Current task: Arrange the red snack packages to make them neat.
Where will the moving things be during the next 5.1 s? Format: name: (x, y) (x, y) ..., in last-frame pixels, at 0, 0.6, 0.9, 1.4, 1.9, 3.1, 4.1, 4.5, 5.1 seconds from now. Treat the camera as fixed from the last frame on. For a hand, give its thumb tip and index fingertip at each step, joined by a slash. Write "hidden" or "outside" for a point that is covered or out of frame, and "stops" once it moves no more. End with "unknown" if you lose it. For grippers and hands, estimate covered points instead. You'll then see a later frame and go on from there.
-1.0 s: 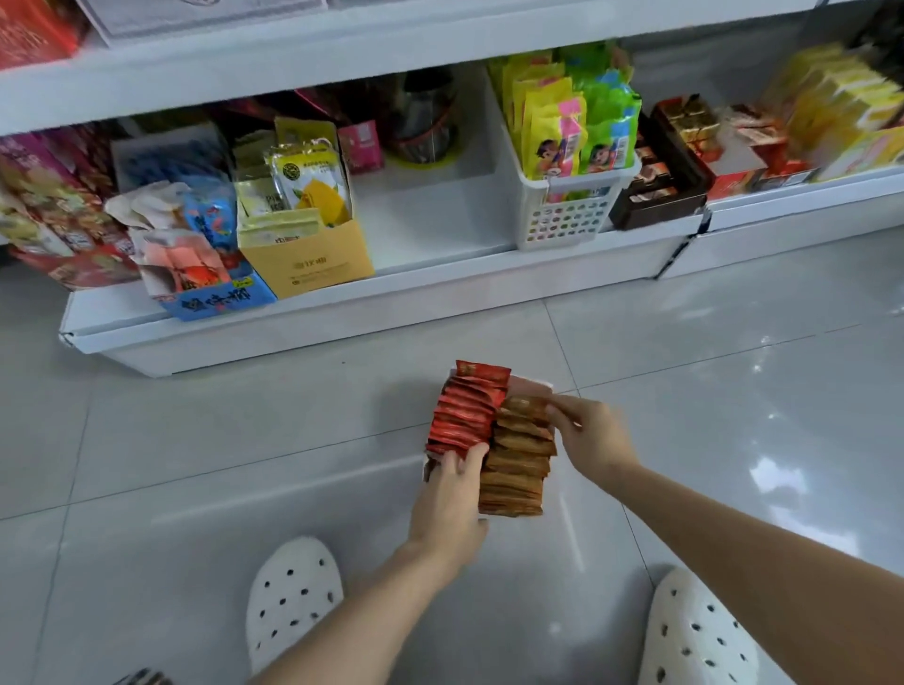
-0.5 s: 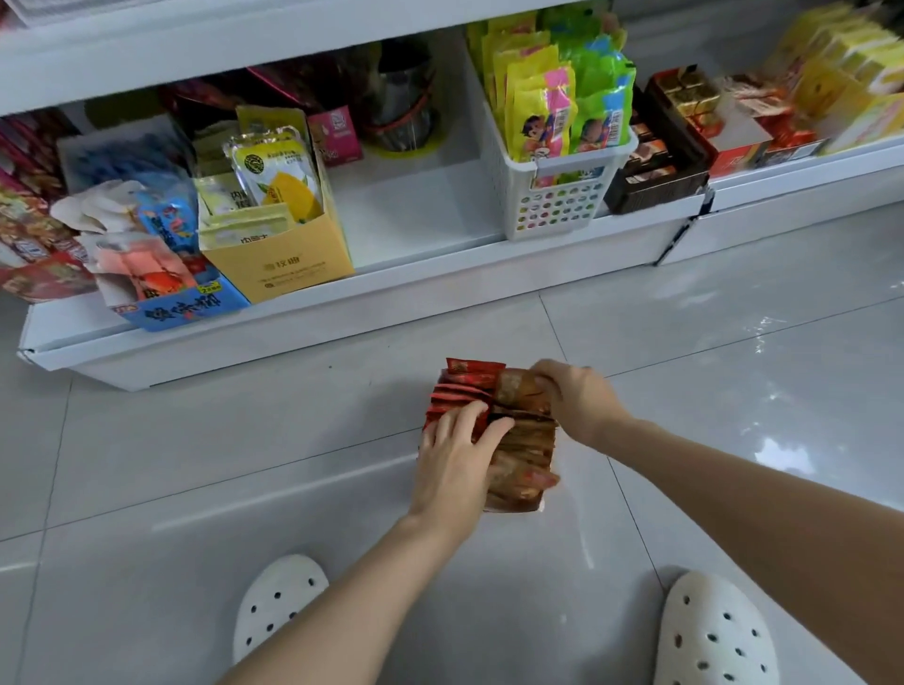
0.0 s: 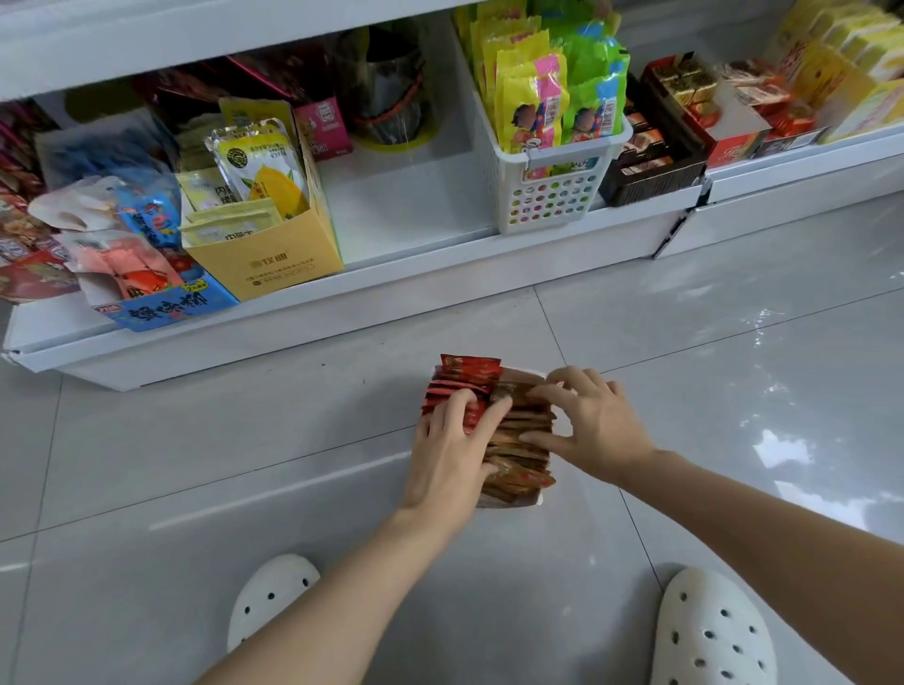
display box of red and brown snack packets: (489, 432) (486, 428) (484, 416) (487, 414) (489, 409) stops
left hand: (497, 463)/(501, 398) (494, 450)/(496, 405) (491, 467)/(496, 417) (491, 408)/(493, 385) (492, 373)/(484, 365) (442, 428)/(441, 420) (460, 437)/(445, 363) (470, 427)/(447, 345) (459, 426)/(465, 348)
right hand: (526, 430)/(534, 399) (547, 454)/(554, 421) (516, 393)/(537, 391) (542, 434)/(550, 413) (523, 400)/(552, 365) (513, 417)/(519, 407) (507, 399)/(502, 331) (508, 392)/(511, 332) (507, 413)/(521, 326)

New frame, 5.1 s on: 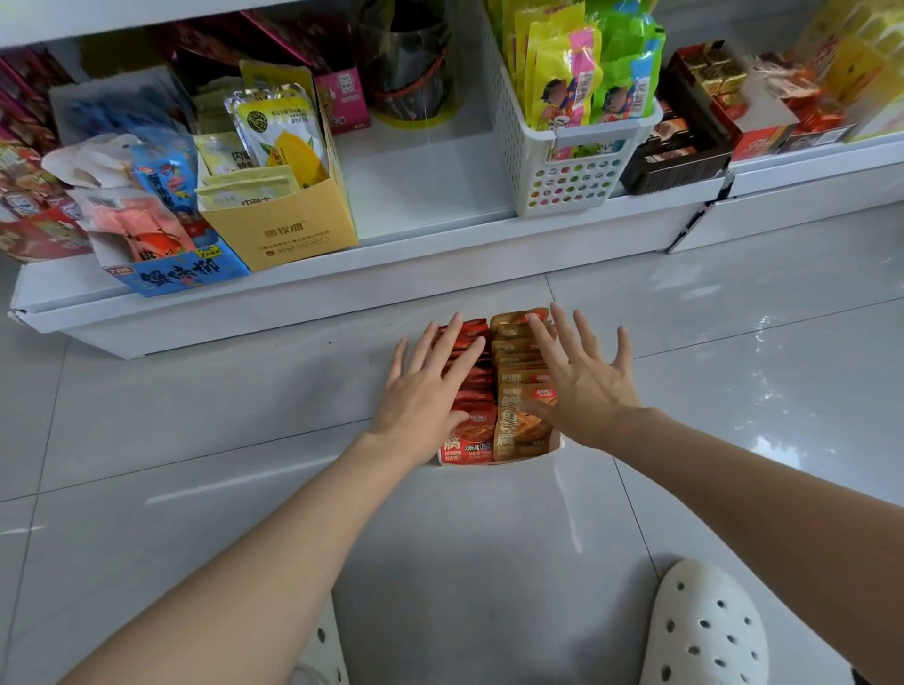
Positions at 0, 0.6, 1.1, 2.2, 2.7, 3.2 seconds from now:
display box of red and brown snack packets: (496, 390) (489, 382) (484, 371) (428, 177) (416, 135) (418, 132)
left hand: (467, 408)/(478, 330) (466, 446)/(432, 415) (462, 423)/(437, 393) (408, 242)/(375, 222) (387, 193)/(359, 188) (467, 246)/(405, 197)
right hand: (516, 397)/(535, 311) (529, 446)/(538, 400) (517, 427)/(521, 384) (461, 239)/(482, 225) (445, 215)/(474, 184) (551, 204)/(571, 171)

